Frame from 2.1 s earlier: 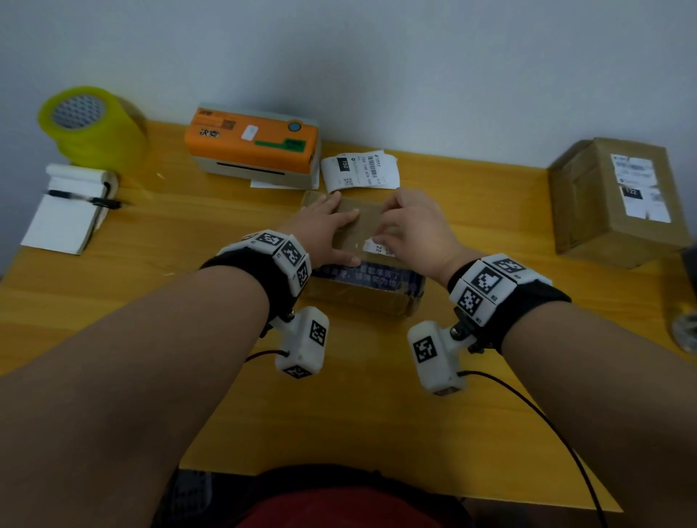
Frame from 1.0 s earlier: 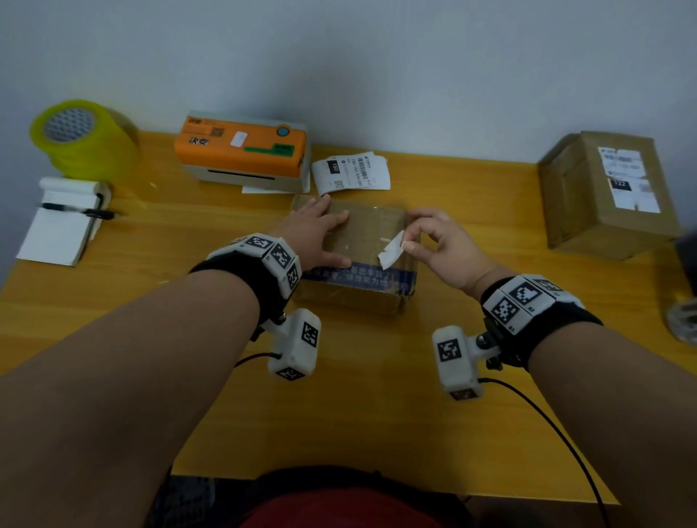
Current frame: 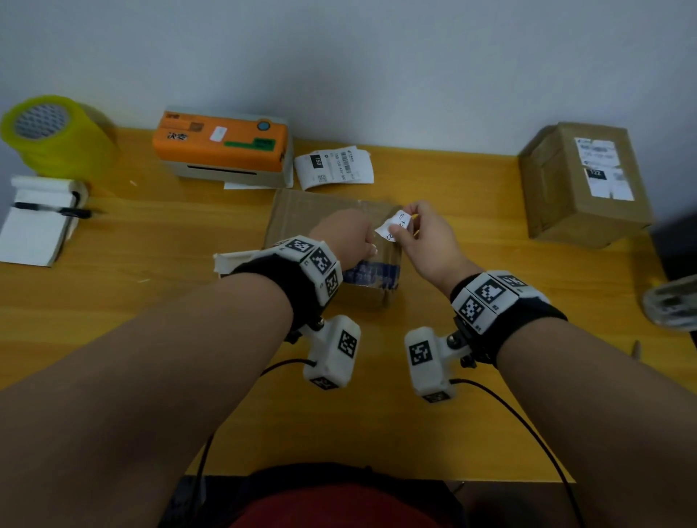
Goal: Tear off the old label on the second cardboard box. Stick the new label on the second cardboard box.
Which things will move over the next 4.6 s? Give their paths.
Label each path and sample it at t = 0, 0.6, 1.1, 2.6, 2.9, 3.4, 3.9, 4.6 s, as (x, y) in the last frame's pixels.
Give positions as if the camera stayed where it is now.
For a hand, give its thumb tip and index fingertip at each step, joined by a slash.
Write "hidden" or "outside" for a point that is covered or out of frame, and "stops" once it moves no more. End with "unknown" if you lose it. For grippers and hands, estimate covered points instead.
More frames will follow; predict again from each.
flat cardboard box with blue tape: (332, 240) (332, 240) (332, 240) (322, 237) (332, 235) (391, 266) stops
small torn white label piece: (394, 226) (395, 227) (321, 231) (240, 284) stops
white shipping label marked 150: (333, 168) (333, 168) (333, 168) (333, 168) (333, 168) (345, 163) (341, 165) (366, 139)
left hand: (377, 243)/(366, 244) (380, 231)/(378, 232) (317, 211)/(320, 210) (236, 231)/(229, 246) (297, 214)/(286, 183) (334, 158)/(327, 149) (313, 163)/(313, 167) (347, 93)/(335, 79)
right hand: (393, 220)/(398, 214) (395, 224)/(397, 214) (324, 213)/(321, 189) (310, 198)/(304, 192) (350, 186)/(343, 177) (390, 135)/(384, 135) (371, 149)/(367, 148) (367, 107)/(365, 115)

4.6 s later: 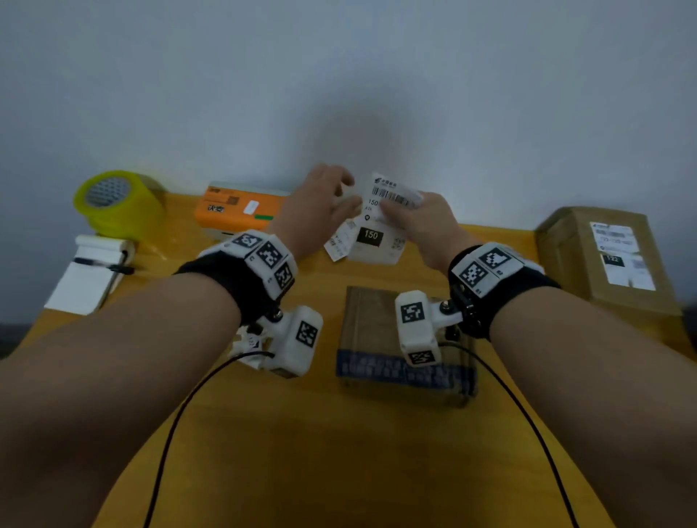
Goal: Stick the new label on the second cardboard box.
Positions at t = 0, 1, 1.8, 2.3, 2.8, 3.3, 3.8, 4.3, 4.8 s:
white shipping label marked 150: (381, 221) (353, 261) (355, 263) (349, 266) (346, 268) (343, 271) (345, 267) (338, 269) (338, 270)
left hand: (361, 195)/(353, 181) (354, 211)/(362, 210) (358, 215)/(365, 215) (353, 217)/(363, 217) (352, 211)/(358, 215) (351, 214)/(359, 215) (354, 216)/(354, 221) (354, 221)/(352, 225) (352, 225)/(350, 229)
right hand: (380, 204)/(379, 208) (367, 213)/(361, 200) (369, 212)/(361, 210) (368, 218)/(356, 213) (364, 215)/(352, 213) (363, 215)/(349, 215) (360, 222)/(356, 222) (360, 223)/(354, 228) (357, 228)/(352, 230)

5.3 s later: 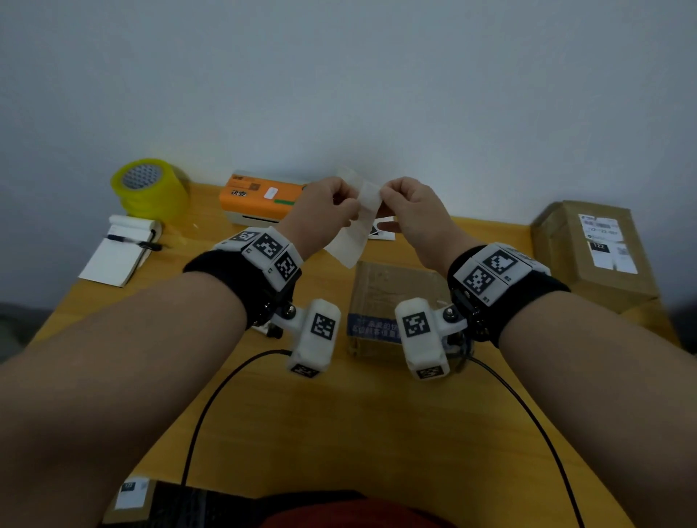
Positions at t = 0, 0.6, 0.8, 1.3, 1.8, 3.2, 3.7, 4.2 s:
white shipping label marked 150: (355, 221) (357, 221) (352, 222) (358, 222) (357, 225) (369, 210) (368, 215) (363, 219)
left hand: (356, 201)/(359, 202) (365, 189)/(358, 198) (359, 193)/(354, 202) (367, 205)/(367, 216) (373, 182)/(366, 202) (370, 182)/(366, 195) (366, 191)/(359, 207) (343, 209)/(336, 221)
right hand: (383, 190)/(376, 196) (381, 192)/(369, 198) (385, 195)/(367, 199) (368, 197)/(366, 203) (368, 189)/(362, 196) (382, 183)/(373, 192) (374, 192)/(377, 214) (381, 201)/(381, 212)

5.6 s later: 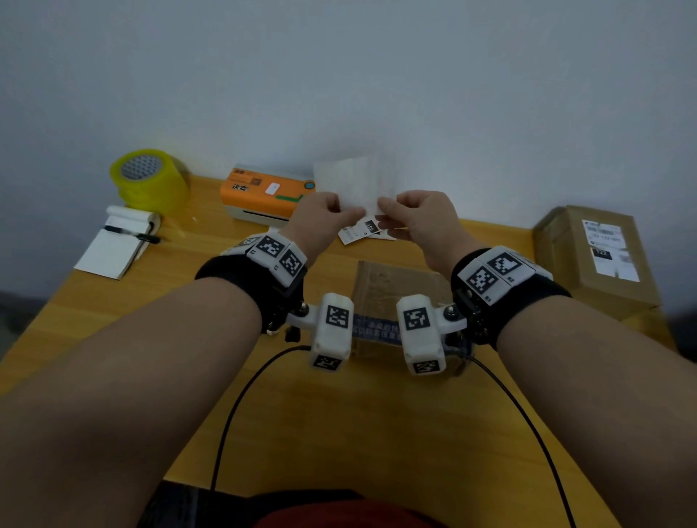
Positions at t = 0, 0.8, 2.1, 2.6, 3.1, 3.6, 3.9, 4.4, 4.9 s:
white shipping label marked 150: (359, 187) (355, 221) (349, 221) (360, 223) (367, 228) (355, 236) (351, 237) (331, 247) (348, 247)
white label backing paper: (332, 183) (325, 215) (312, 220) (297, 226) (298, 232) (276, 244) (275, 231) (274, 280) (262, 282)
left hand: (365, 207)/(354, 214) (319, 230)/(302, 239) (306, 209)/(305, 222) (284, 216)/(283, 227) (271, 226)/(271, 236) (229, 239)/(223, 245) (265, 228)/(260, 233) (268, 281)/(261, 279) (332, 305)/(325, 230)
right hand: (378, 200)/(381, 210) (379, 223)/(384, 235) (377, 212)/(372, 210) (389, 212)/(386, 210) (396, 219)/(393, 216) (388, 226)/(386, 222) (376, 224)/(371, 220) (357, 225)/(354, 231) (369, 227)/(365, 224)

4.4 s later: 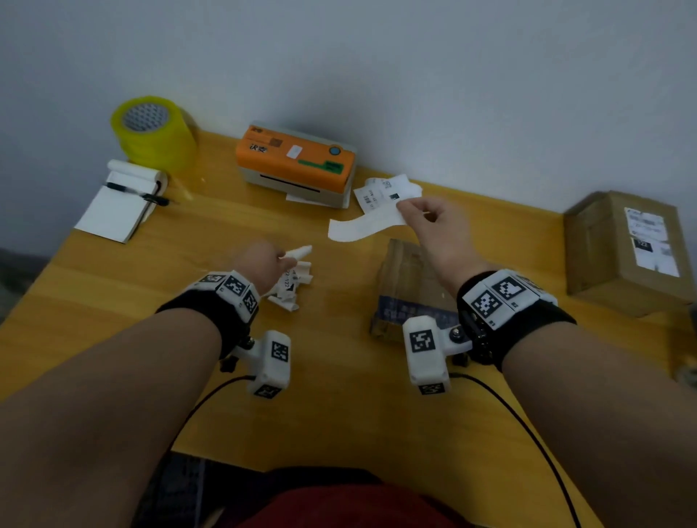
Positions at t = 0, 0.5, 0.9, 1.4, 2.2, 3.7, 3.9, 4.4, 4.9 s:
white shipping label marked 150: (368, 223) (390, 225) (451, 217) (494, 247) (416, 268) (425, 267) stops
white label backing paper: (296, 254) (282, 257) stops
left hand: (293, 256)/(283, 252) (363, 286)/(359, 203) (409, 222)/(407, 212) (468, 237)/(463, 244) (391, 256)/(385, 264) (402, 254)/(390, 258) (403, 253)/(390, 259) (400, 257)/(389, 260) (400, 263)/(390, 255)
right hand: (401, 200)/(395, 207) (414, 204)/(411, 200) (483, 204)/(478, 207) (514, 250)/(515, 242) (442, 263)/(468, 242) (452, 262)/(479, 243) (437, 263)/(464, 232) (418, 285)/(444, 250) (423, 290)/(449, 255)

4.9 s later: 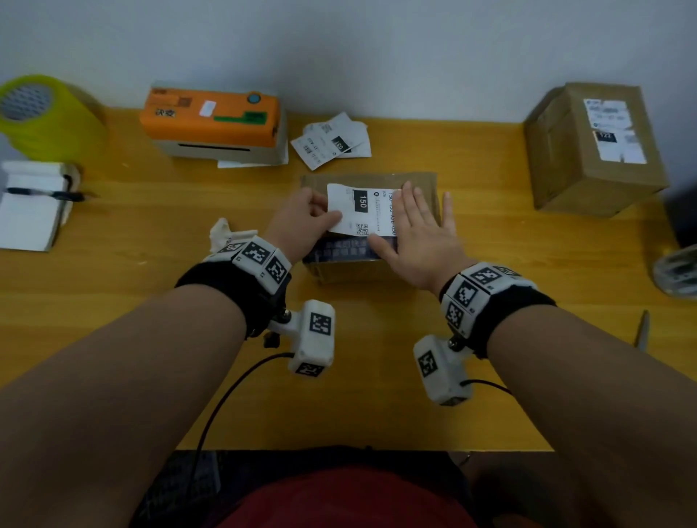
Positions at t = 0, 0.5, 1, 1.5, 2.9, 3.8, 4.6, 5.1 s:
flat cardboard box with blue tape: (370, 224) (370, 224) (370, 224) (370, 224) (370, 224) (370, 224) (347, 202) (182, 279)
white shipping label marked 150: (368, 211) (371, 212) (373, 205) (373, 205) (373, 205) (373, 205) (349, 199) (188, 296)
left hand: (342, 209)/(332, 202) (332, 203)/(329, 200) (381, 225)/(375, 190) (365, 207)/(363, 177) (371, 220)/(367, 184) (368, 209)/(357, 174) (320, 184)/(262, 151) (149, 272)/(82, 246)
right hand: (369, 233)/(397, 190) (321, 245)/(346, 191) (387, 220)/(391, 185) (367, 217)/(360, 186) (374, 213)/(373, 176) (375, 199)/(379, 165) (388, 175)/(413, 166) (251, 246)/(283, 197)

